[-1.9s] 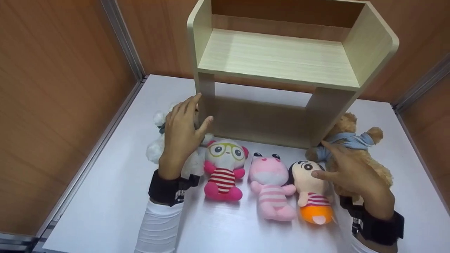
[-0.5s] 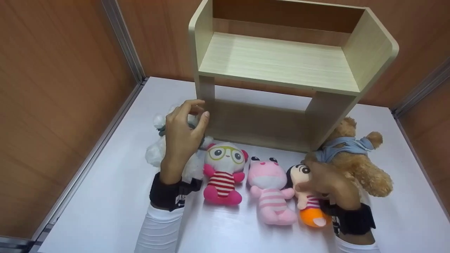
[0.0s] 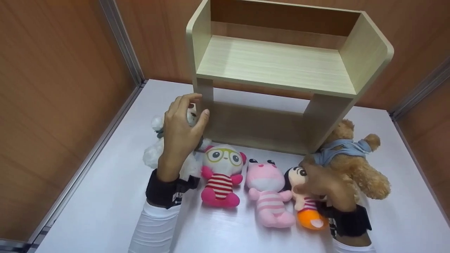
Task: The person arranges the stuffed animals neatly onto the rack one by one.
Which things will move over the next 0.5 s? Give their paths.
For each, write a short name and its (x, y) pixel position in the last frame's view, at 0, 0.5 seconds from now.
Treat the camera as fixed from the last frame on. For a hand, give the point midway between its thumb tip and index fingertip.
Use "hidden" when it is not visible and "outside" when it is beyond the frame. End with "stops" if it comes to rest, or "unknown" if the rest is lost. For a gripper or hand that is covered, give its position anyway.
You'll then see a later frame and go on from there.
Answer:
left hand: (200, 103) (196, 48)

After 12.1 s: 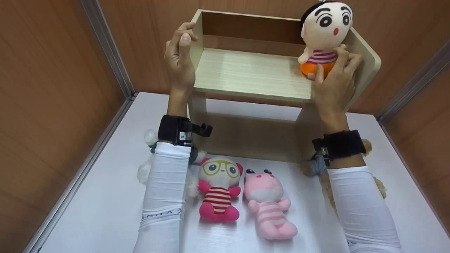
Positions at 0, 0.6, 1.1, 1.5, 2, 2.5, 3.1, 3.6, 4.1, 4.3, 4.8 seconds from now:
right hand: (324, 55) (318, 78) (305, 96) (299, 113) (258, 158) (250, 185) (249, 188) stops

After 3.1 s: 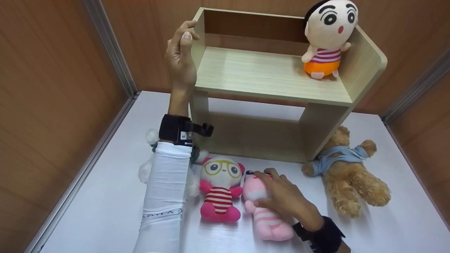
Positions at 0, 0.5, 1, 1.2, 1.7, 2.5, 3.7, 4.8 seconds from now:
pink frog plush toy: (264, 204) (261, 204) (262, 204) (263, 203) (263, 203) (269, 199) (276, 160) (290, 113)
right hand: (250, 188) (249, 188) (250, 187) (250, 186) (251, 189) (256, 185) (273, 151) (295, 107)

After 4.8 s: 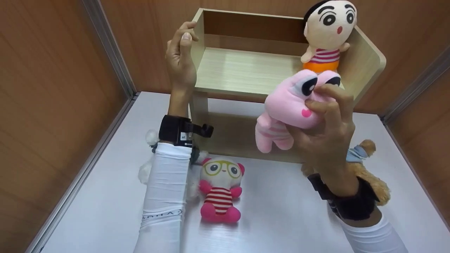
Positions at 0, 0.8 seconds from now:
pink frog plush toy: (290, 114) (297, 78)
right hand: (294, 107) (306, 71)

